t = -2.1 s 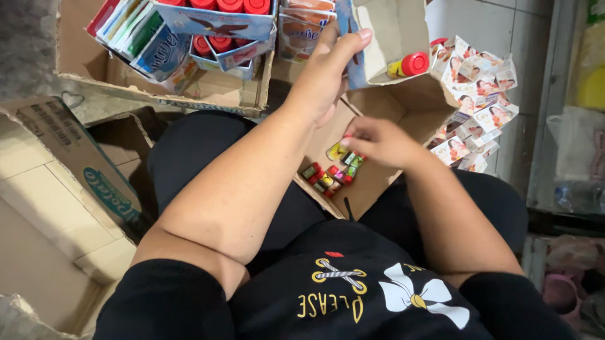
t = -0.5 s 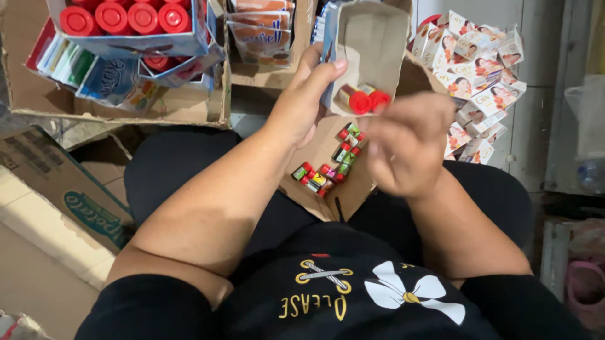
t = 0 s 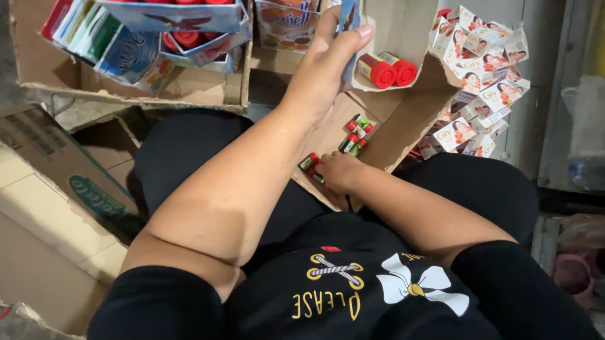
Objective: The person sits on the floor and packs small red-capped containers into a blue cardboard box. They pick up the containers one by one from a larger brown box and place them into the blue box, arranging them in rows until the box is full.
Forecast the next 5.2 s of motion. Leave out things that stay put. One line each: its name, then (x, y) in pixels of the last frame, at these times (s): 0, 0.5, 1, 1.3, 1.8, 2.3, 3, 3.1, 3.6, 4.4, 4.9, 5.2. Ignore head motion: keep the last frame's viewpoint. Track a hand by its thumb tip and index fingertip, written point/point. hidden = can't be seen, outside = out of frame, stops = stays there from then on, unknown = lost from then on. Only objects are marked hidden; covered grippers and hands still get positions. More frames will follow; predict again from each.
small blue cardboard box: (388, 40) (394, 30) (390, 30) (407, 37) (387, 46) (387, 42) (394, 23) (395, 35) (386, 36) (381, 30) (388, 20) (389, 22)
red-capped yellow-label bottle: (399, 69) (401, 70) (398, 75) (400, 71) (406, 64) (401, 66) (399, 69) (399, 81) (397, 78) (394, 61) stops
red-capped yellow-label bottle: (376, 71) (378, 71) (374, 75) (377, 72) (382, 67) (381, 68) (381, 71) (383, 83) (380, 80) (379, 64) (381, 64) (385, 83)
red-capped yellow-label bottle: (339, 159) (360, 139) (400, 101) (375, 96) (361, 70) (364, 72) (364, 74) (368, 83) (363, 82) (363, 67) (366, 67) (369, 80)
red-capped orange-label bottle: hidden hidden hidden hidden hidden hidden (407, 128) (440, 100) (397, 56) (393, 36) (397, 38) (399, 35)
red-capped pink-label bottle: (337, 164) (337, 164) (337, 164) (337, 164) hidden hidden hidden hidden hidden hidden (392, 102) (392, 57)
left hand: (362, 33)/(359, 6) (361, 31)/(362, 8) (357, 37)/(358, 10) (372, 53)/(374, 27) (346, 30)/(361, 14) (350, 23)/(369, 3) (369, 35)/(370, 8) (376, 45)/(373, 19) (368, 48)/(363, 18) (366, 31)/(363, 0) (370, 30)/outside (374, 42)/(372, 17)
right hand: (331, 184)/(324, 175) (317, 174)/(313, 168) (398, 121)/(428, 107) (369, 106)/(384, 96) (332, 182)/(329, 175) (329, 177)/(325, 170) (413, 140)/(409, 100) (439, 109)/(451, 80) (440, 79)/(443, 65) (323, 167)/(314, 164) (411, 106)/(415, 82) (398, 72)/(406, 52)

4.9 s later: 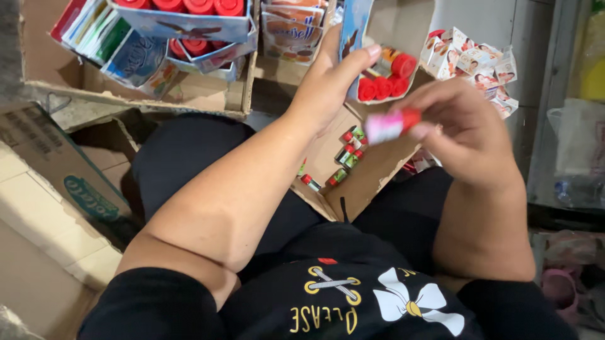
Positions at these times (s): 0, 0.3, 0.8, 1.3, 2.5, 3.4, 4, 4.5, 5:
small blue cardboard box: (388, 45) (389, 47) (378, 60) (384, 37) (384, 45) (382, 41) (375, 44) (392, 71) (392, 71)
red-capped yellow-label bottle: (396, 85) (397, 83) (397, 78) (400, 82) (405, 80) (401, 82) (397, 83) (403, 108) (402, 107)
red-capped yellow-label bottle: (380, 86) (383, 104) (381, 82) (384, 85) (389, 84) (385, 85) (380, 86) (388, 108) (388, 108)
red-capped yellow-label bottle: (365, 88) (368, 100) (364, 85) (367, 87) (371, 87) (368, 88) (363, 88) (373, 108) (373, 108)
red-capped orange-label bottle: (396, 62) (398, 60) (401, 56) (403, 59) (409, 57) (405, 60) (401, 62) (411, 90) (407, 91)
red-capped pink-label bottle: (391, 125) (393, 81) (382, 59) (385, 62) (392, 60) (389, 63) (383, 63) (396, 90) (395, 89)
red-capped green-label bottle: (302, 168) hidden hidden hidden (372, 67) (369, 68) (363, 68) (371, 90) (368, 91)
red-capped green-label bottle: hidden hidden hidden hidden (318, 183) hidden hidden (453, 71) (417, 60)
left hand: (371, 54)/(366, 23) (375, 66)/(372, 41) (362, 48)/(362, 27) (368, 49)/(365, 20) (372, 45)/(368, 20) (369, 44)/(363, 22) (362, 46)/(353, 19) (379, 69)/(374, 53) (375, 71)/(369, 50)
right hand: (409, 130)/(414, 107) (397, 96)/(405, 78) (312, 168)/(308, 157) (306, 173)/(301, 162) (380, 140)/(380, 142) (312, 190)/(307, 187) (333, 187)/(332, 183) (446, 93)/(465, 70) (427, 104)/(427, 64)

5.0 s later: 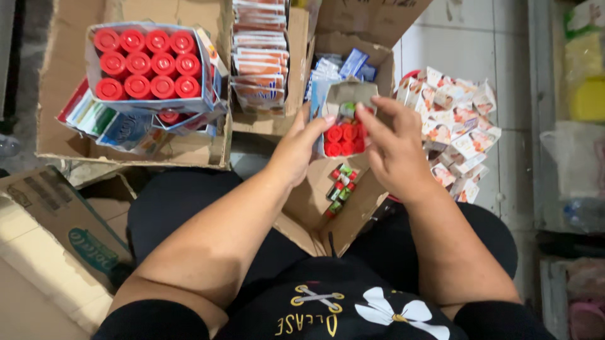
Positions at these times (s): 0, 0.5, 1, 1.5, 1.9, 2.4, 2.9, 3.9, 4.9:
small blue cardboard box: (344, 117) (319, 101) (318, 103) (323, 108) (336, 110) (345, 128) (333, 109) (323, 103) (344, 120)
red-capped yellow-label bottle: (358, 146) (341, 127) (337, 132) (341, 135) (352, 140) (350, 138) (348, 136) (341, 132) hidden
red-capped yellow-label bottle: (346, 148) (330, 131) (326, 135) (330, 137) (342, 141) (351, 160) (337, 139) (329, 134) hidden
red-capped yellow-label bottle: (333, 149) (317, 134) (315, 137) (320, 139) (330, 143) (337, 159) (327, 141) (317, 136) (336, 159)
red-capped orange-label bottle: (360, 132) (343, 112) (339, 117) (343, 120) (357, 125) (355, 123) (352, 122) (343, 117) hidden
red-capped pink-label bottle: (348, 132) (329, 114) (327, 118) (332, 121) (344, 125) (342, 125) (340, 125) (331, 119) hidden
red-capped green-label bottle: (334, 133) (316, 118) (315, 121) (319, 123) (331, 126) (341, 146) (328, 127) (318, 119) hidden
red-capped green-label bottle: (352, 111) (331, 95) (326, 98) (333, 102) (347, 107) (349, 107) (351, 107) (339, 100) hidden
red-capped green-label bottle: (348, 172) hidden hidden hidden (402, 119) (361, 128) (338, 107) (327, 101) hidden
small red-capped bottle: (340, 177) (340, 177) (340, 177) (340, 177) (340, 177) (340, 177) (340, 177) hidden (340, 132)
left hand: (327, 120)/(325, 101) (309, 104)/(303, 84) (307, 108)/(304, 91) (313, 108)/(309, 91) (325, 112)/(322, 94) (341, 131)/(339, 108) (324, 112)/(321, 97) (306, 106)/(307, 90) (332, 134)/(331, 106)
right hand: (374, 144)/(362, 113) (335, 188)/(332, 169) (338, 186)/(335, 173) (336, 184)/(335, 171) (393, 134)/(404, 107) (357, 137)/(363, 116) (349, 164)/(349, 159) (316, 178)/(309, 167) (344, 150)/(346, 129)

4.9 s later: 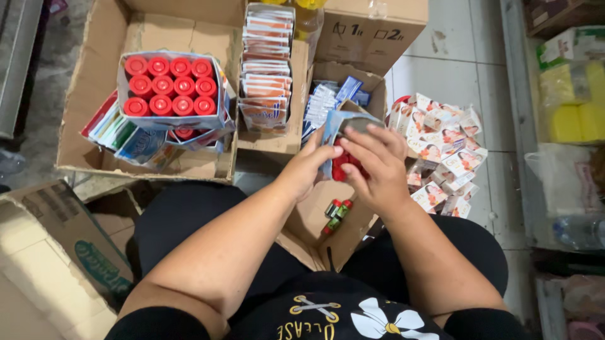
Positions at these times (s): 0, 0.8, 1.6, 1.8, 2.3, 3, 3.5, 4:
small blue cardboard box: (345, 137) (326, 118) (331, 124) (325, 122) (324, 120) (325, 115) (341, 137) (335, 129)
red-capped yellow-label bottle: hidden (347, 144) (348, 154) (345, 150) (344, 147) (345, 143) (354, 165) (352, 155)
red-capped yellow-label bottle: hidden (335, 148) (332, 155) (330, 152) (331, 150) (332, 146) (343, 165) (340, 157)
red-capped yellow-label bottle: (338, 173) (322, 151) (317, 156) (316, 154) (317, 152) (318, 147) (332, 164) (328, 158)
red-capped orange-label bottle: hidden (347, 129) (349, 138) (345, 134) (345, 131) (345, 127) (357, 152) (354, 142)
red-capped pink-label bottle: hidden (334, 133) (332, 139) (329, 137) (330, 134) (331, 130) (345, 151) (341, 143)
red-capped green-label bottle: hidden (320, 136) (316, 140) (314, 138) (316, 136) (317, 132) (334, 150) (328, 144)
red-capped green-label bottle: hidden (344, 113) (348, 122) (344, 118) (344, 115) (343, 112) (359, 137) (353, 127)
red-capped green-label bottle: hidden (331, 116) (331, 123) (328, 120) (328, 117) (329, 114) (348, 136) (341, 128)
small red-capped bottle: (342, 147) (317, 118) (315, 123) (312, 121) (312, 119) (314, 115) (335, 134) (327, 128)
red-capped green-label bottle: (332, 209) hidden hidden hidden (356, 168) (339, 179) (385, 128) (347, 112)
left hand: (335, 150)/(332, 125) (308, 125)/(310, 105) (311, 123)/(319, 110) (306, 124)/(313, 112) (307, 122)/(313, 111) (306, 118)/(311, 103) (332, 136)/(332, 127) (325, 128)/(324, 116)
right hand: (347, 163)/(348, 144) (333, 212)/(332, 208) (373, 131)/(375, 123) (353, 157)/(353, 144) (358, 179)/(359, 166) (337, 187)/(331, 174) (379, 135)/(392, 120) (388, 136)/(385, 130)

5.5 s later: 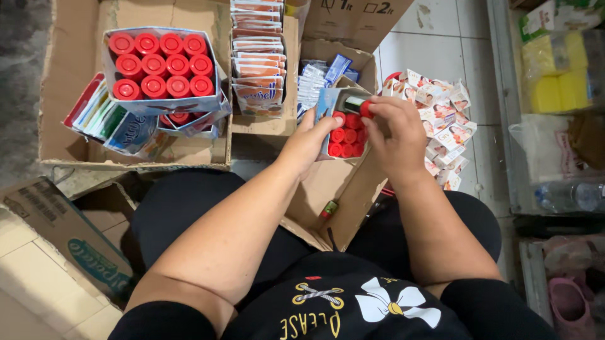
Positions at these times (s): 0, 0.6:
small blue cardboard box: (343, 123) (320, 95)
red-capped yellow-label bottle: (357, 149) (345, 118)
red-capped yellow-label bottle: (346, 150) (333, 122)
red-capped yellow-label bottle: (335, 149) (321, 126)
red-capped orange-label bottle: (361, 137) (344, 102)
red-capped pink-label bottle: (349, 136) (330, 106)
red-capped green-label bottle: (337, 135) (318, 110)
red-capped green-label bottle: (353, 121) (328, 89)
small red-capped bottle: (338, 119) (311, 93)
red-capped green-label bottle: (359, 107) (317, 73)
left hand: (337, 120)/(334, 107) (308, 97)/(305, 88)
right hand: (366, 118)/(374, 105) (319, 169)/(313, 157)

